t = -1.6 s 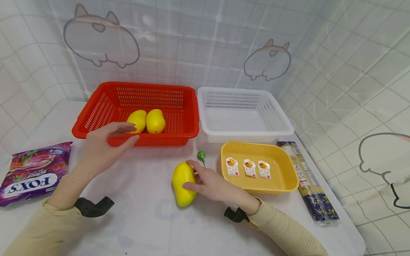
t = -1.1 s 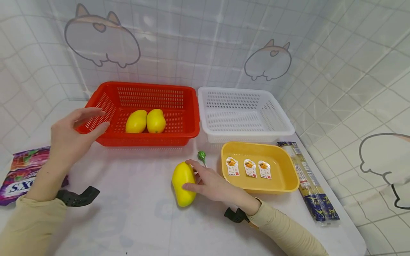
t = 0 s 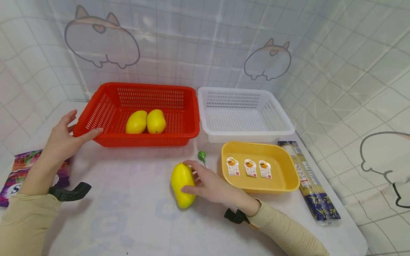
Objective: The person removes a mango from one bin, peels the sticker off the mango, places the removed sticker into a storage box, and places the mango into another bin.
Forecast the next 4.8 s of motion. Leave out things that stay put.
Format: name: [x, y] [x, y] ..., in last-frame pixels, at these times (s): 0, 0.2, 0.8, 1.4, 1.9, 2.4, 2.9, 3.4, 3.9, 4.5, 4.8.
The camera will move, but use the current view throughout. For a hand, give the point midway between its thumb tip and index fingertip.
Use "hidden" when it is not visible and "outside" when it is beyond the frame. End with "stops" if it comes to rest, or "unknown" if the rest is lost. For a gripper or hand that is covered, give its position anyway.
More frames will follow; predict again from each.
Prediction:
yellow mango: [183, 186] [182, 186] [183, 186] [183, 184] [184, 180] [182, 177] [184, 170] [185, 157] [182, 145] [177, 135] [176, 132]
right hand: [175, 178] [175, 178] [175, 178] [176, 175] [177, 170] [175, 167] [178, 160] [179, 147] [176, 136] [170, 125] [169, 121]

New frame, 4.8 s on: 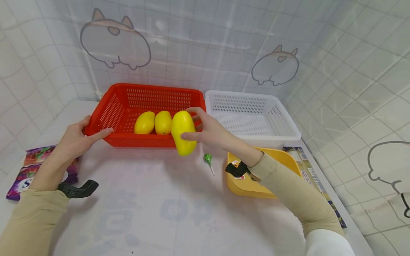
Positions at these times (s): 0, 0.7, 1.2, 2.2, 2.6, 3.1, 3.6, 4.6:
yellow mango: [184, 133] [182, 121] [182, 113] [179, 105] [179, 105] [179, 110] [180, 113] [180, 116]
right hand: [177, 123] [175, 111] [175, 103] [170, 96] [170, 95] [171, 101] [173, 104] [173, 107]

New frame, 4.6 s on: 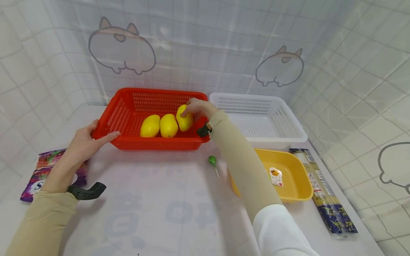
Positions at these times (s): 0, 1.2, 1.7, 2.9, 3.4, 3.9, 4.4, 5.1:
right hand: [177, 110] [177, 116] [177, 118] [178, 111] [179, 109] [179, 109] [185, 113] [193, 127]

